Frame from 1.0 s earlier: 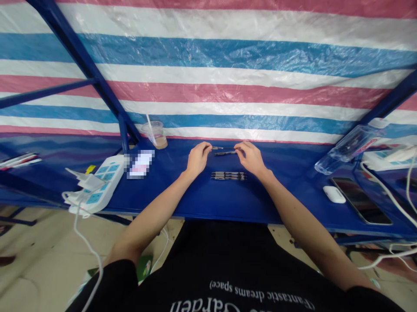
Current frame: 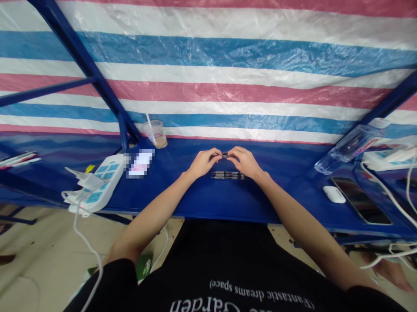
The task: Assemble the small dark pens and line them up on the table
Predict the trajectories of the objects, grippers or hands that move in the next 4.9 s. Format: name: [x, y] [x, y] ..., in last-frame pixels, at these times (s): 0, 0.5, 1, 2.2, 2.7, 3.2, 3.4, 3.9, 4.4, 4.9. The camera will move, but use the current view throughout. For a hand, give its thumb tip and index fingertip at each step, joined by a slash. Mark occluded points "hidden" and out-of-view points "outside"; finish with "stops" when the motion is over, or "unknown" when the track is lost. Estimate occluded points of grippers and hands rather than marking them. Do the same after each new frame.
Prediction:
small dark pen: [224, 153] [225, 153] [224, 154] [224, 153] [224, 154] [225, 153] [225, 153] [226, 153] [231, 147] [230, 148]
right hand: [228, 157]/[226, 158] [231, 155]/[230, 156] [231, 155]/[228, 156] [232, 156]/[231, 157] [230, 158]/[231, 158] [228, 160]/[232, 161] [230, 158]/[232, 159] [226, 158]/[232, 159] [251, 132]/[237, 144] [251, 132]/[241, 146]

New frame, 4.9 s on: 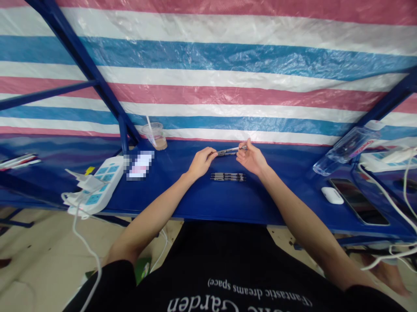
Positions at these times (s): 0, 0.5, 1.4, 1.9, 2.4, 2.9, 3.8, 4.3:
left hand: [217, 153]/[218, 156] [215, 154]/[216, 153] [223, 164]/[221, 165] [225, 176]/[223, 175] [226, 173]/[225, 173] [225, 172]/[224, 173] [222, 168]/[221, 167] [223, 170]/[221, 166]
right hand: [250, 134]/[240, 148] [232, 152]/[231, 156] [233, 154]/[232, 154] [234, 156]/[232, 154] [235, 155]/[234, 154] [235, 152]/[235, 150] [226, 171]/[228, 170] [226, 166]/[229, 170]

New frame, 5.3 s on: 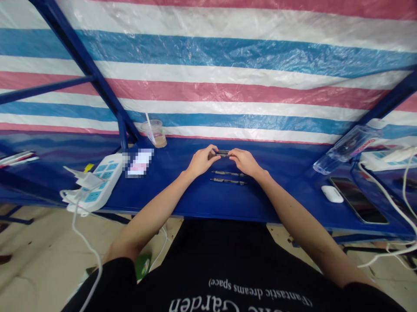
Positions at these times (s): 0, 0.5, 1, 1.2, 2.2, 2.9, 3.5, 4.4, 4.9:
left hand: [220, 157]/[218, 153] [217, 155]/[217, 154] [218, 152]/[215, 161] [221, 157]/[219, 156] [222, 159]/[221, 157] [215, 149]/[215, 153] [219, 154]/[219, 156] [218, 152]/[217, 158] [215, 154]/[216, 156]

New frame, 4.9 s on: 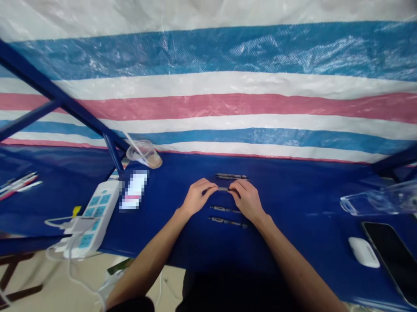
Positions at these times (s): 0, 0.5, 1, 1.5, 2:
right hand: [231, 188]/[228, 190] [231, 189]/[227, 191] [228, 192]/[227, 194] [253, 173]/[238, 187] [252, 175]/[245, 187]

